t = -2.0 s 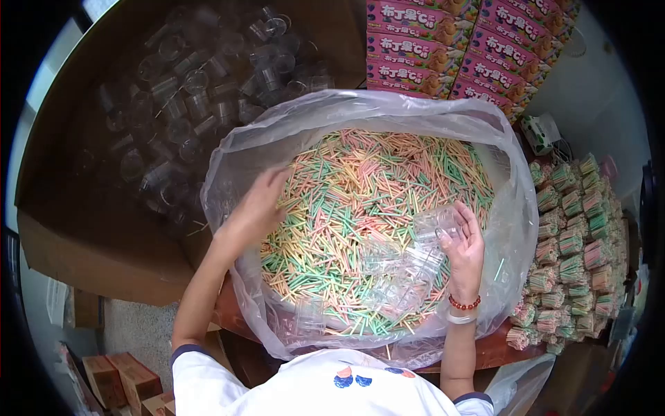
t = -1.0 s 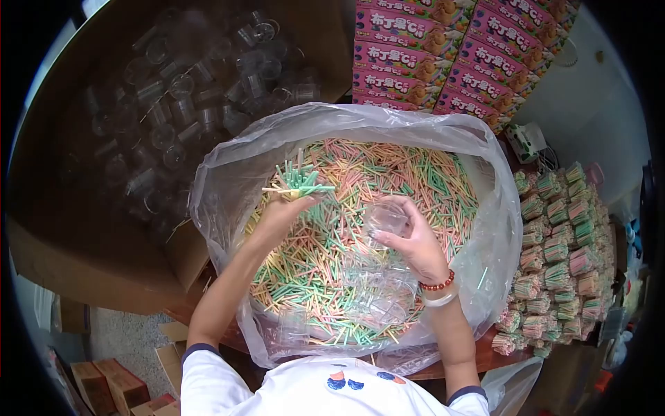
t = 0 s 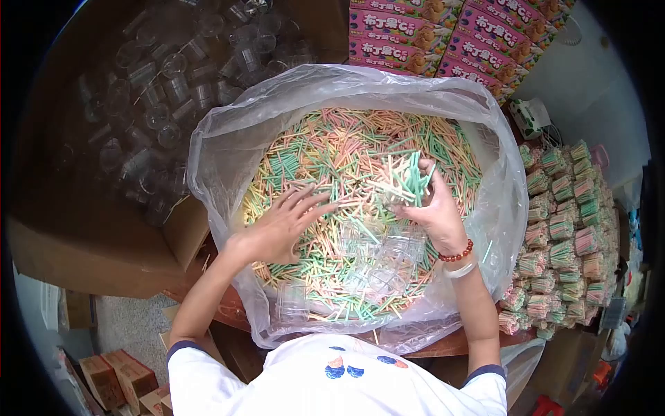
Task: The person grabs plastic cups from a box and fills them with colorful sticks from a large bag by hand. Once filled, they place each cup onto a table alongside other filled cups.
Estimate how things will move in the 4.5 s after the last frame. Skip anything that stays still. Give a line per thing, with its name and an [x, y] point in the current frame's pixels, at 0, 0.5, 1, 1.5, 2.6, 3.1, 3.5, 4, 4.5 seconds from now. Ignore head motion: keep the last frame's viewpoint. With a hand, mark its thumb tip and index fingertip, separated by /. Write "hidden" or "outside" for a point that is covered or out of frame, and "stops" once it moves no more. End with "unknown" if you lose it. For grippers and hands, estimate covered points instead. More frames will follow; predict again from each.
clear plastic cup: [403, 191] [390, 179] [397, 199] [382, 205] [393, 196] [388, 214] [384, 224] [393, 215] [417, 197]
handful of mostly green sticks: [405, 181] [395, 171] [401, 193] [385, 207] [396, 192] [390, 214] hidden hidden hidden
handful of colorful sticks: hidden hidden [307, 182] [364, 195] hidden hidden hidden hidden hidden
handful of colorful sticks: hidden hidden hidden hidden [298, 201] [312, 188] [357, 190] [373, 190] [419, 195]
left hand: [299, 250]/[337, 198] [314, 243]/[331, 222] [321, 179]/[326, 182] [395, 203]/[396, 155] [286, 167]/[301, 169] [302, 155]/[305, 158] [391, 200]/[381, 185] [404, 185]/[398, 175] [403, 202]/[412, 173]
right hand: [390, 208]/[408, 164] [379, 193]/[391, 153] [380, 225]/[390, 183] [365, 226]/[381, 173] [391, 203]/[393, 171] [370, 236]/[393, 189] [355, 238]/[384, 196] [368, 229]/[398, 180] [404, 210]/[428, 168]

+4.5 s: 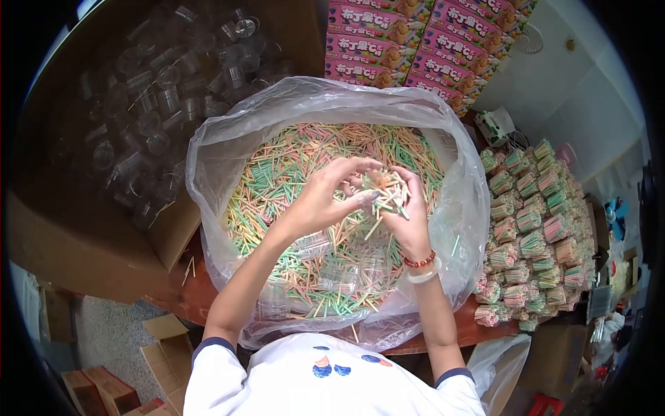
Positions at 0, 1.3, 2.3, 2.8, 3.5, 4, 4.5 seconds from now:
clear plastic cup: [383, 194] [374, 208] [397, 219] [405, 221] [398, 224] [399, 229] [402, 235]
left hand: [370, 195]/[377, 170] [359, 212]/[373, 194] [343, 215]/[353, 199] [355, 199]/[368, 185] [397, 217]/[404, 197] [396, 226]/[410, 211] [391, 224]/[402, 216]
right hand: [372, 206]/[393, 169] [357, 221]/[379, 184] [376, 231]/[413, 193] [388, 231]/[419, 201] [378, 234]/[409, 206] [379, 235]/[409, 206] [381, 243]/[413, 210]

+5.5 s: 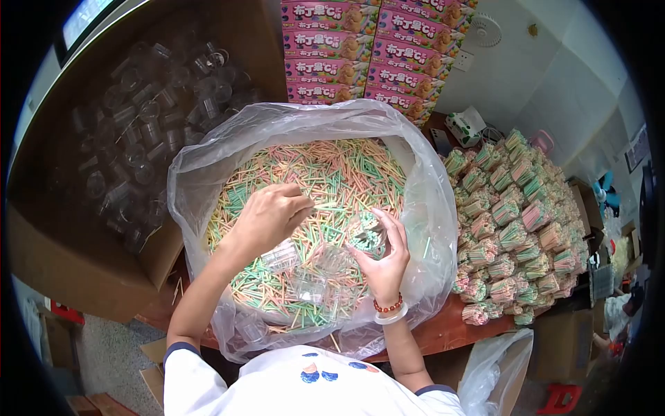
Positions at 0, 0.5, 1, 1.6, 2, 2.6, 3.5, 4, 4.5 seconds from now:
clear plastic cup: [366, 234] [366, 235] [377, 236] [460, 178] hidden hidden hidden hidden hidden
clear plastic cup: [279, 256] [279, 256] [279, 256] [279, 256] [286, 255] [394, 208] [346, 211] [392, 221] [394, 230]
handful of pink and yellow sticks: hidden hidden hidden hidden hidden hidden [315, 165] [394, 216] [395, 228]
left hand: [307, 212]/[307, 206] [323, 231]/[318, 232] [370, 237]/[361, 224] [315, 222]/[319, 199] [289, 268]/[294, 232] [281, 248]/[313, 210] [341, 171]/[342, 165] [281, 216]/[313, 178] [283, 225]/[317, 183]
right hand: [350, 247]/[374, 211] [348, 245]/[376, 211] [356, 251]/[382, 218] [453, 179]/[469, 166] [464, 172]/[486, 152] [362, 225]/[396, 187] [328, 227]/[345, 193] [371, 232]/[394, 200] [375, 241]/[395, 211]

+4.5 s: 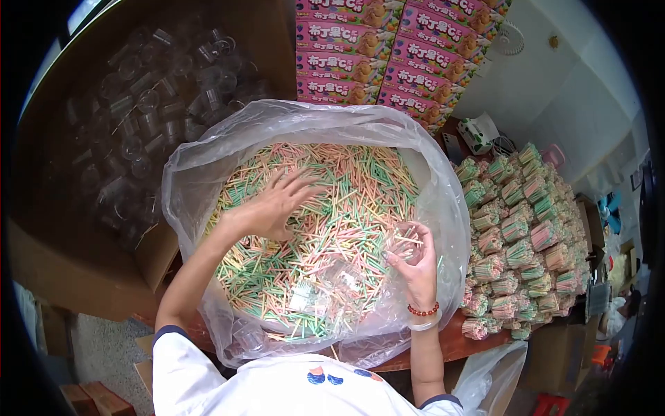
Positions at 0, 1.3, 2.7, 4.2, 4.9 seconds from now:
clear plastic cup: [404, 245] hidden [353, 233] [370, 220] [358, 230]
handful of colorful sticks: hidden hidden [336, 202] [372, 212] hidden
handful of colorful sticks: hidden hidden hidden [305, 176] [357, 220]
left hand: [287, 232]/[325, 190] [303, 193]/[292, 183] [362, 211]/[357, 186] [325, 184]/[332, 173] [370, 188]/[376, 190]
right hand: [384, 256]/[406, 225] [247, 236]/[250, 207] [332, 241]/[353, 205] [357, 225]/[368, 196] [335, 234]/[356, 198]

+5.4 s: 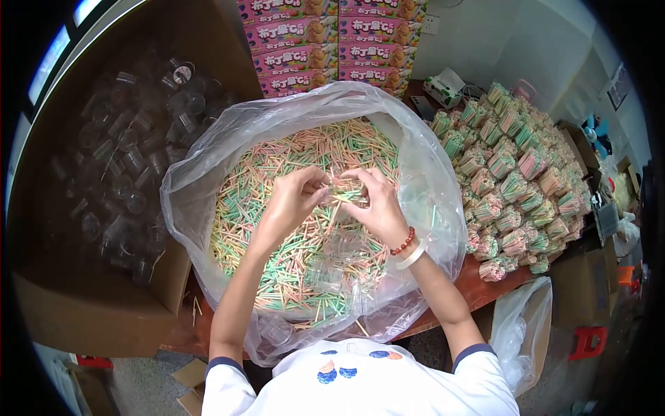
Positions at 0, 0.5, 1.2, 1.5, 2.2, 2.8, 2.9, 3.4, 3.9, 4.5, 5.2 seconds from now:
clear plastic cup: [348, 193] [354, 190] [349, 192] [348, 194] [349, 194] [357, 197] [354, 198] [365, 200] [370, 218] [389, 218] [403, 219]
left hand: [328, 193]/[326, 181] [340, 189]/[338, 168] [320, 190]/[318, 159] [321, 192]/[325, 185] [343, 177]/[347, 168] [358, 186]/[365, 177] [355, 183]/[359, 174] [357, 205]/[357, 180] [350, 208]/[345, 193] [330, 213]/[338, 199] [328, 197]/[333, 184]
right hand: [345, 205]/[347, 176] [347, 193]/[349, 170] [335, 203]/[366, 159] [337, 206]/[365, 160] [337, 210]/[364, 167] [337, 209]/[360, 167] [340, 212]/[360, 170] [351, 216]/[371, 172] [356, 235]/[382, 189] [376, 238]/[401, 198] [387, 236]/[413, 198]

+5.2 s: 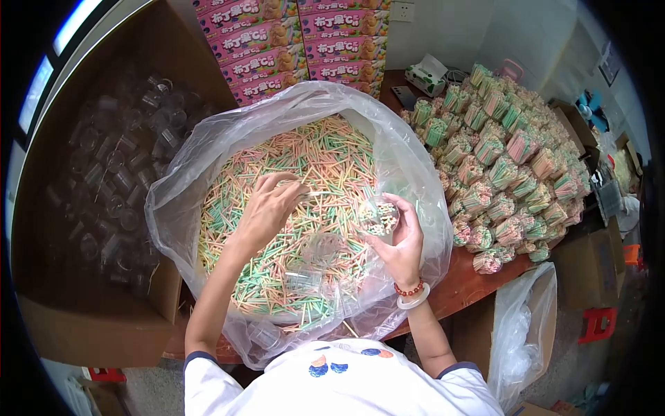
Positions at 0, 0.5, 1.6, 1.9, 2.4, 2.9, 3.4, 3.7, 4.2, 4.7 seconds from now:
clear plastic cup: [377, 218] [355, 217] [387, 218] [375, 219] [381, 228] [466, 226] [441, 150] hidden hidden hidden
clear plastic cup: [302, 280] [302, 280] [302, 280] [302, 280] [302, 280] [302, 280] [302, 280] [303, 271] [363, 241] [386, 201]
left hand: [299, 201]/[303, 187] [321, 215]/[333, 202] [355, 209]/[370, 192] [358, 213]/[373, 192] [369, 231]/[389, 201] [394, 235]/[401, 174] [296, 243]/[302, 202] [298, 293]/[303, 251] [254, 266]/[251, 225] [249, 231]/[246, 177]
right hand: [362, 237]/[386, 195] [346, 233]/[370, 194] [367, 229]/[400, 196] [357, 233]/[387, 197] [361, 239]/[389, 203] [451, 237]/[468, 209] [437, 152]/[457, 133] [441, 204]/[459, 186] [340, 257]/[366, 214] [391, 210]/[391, 191]

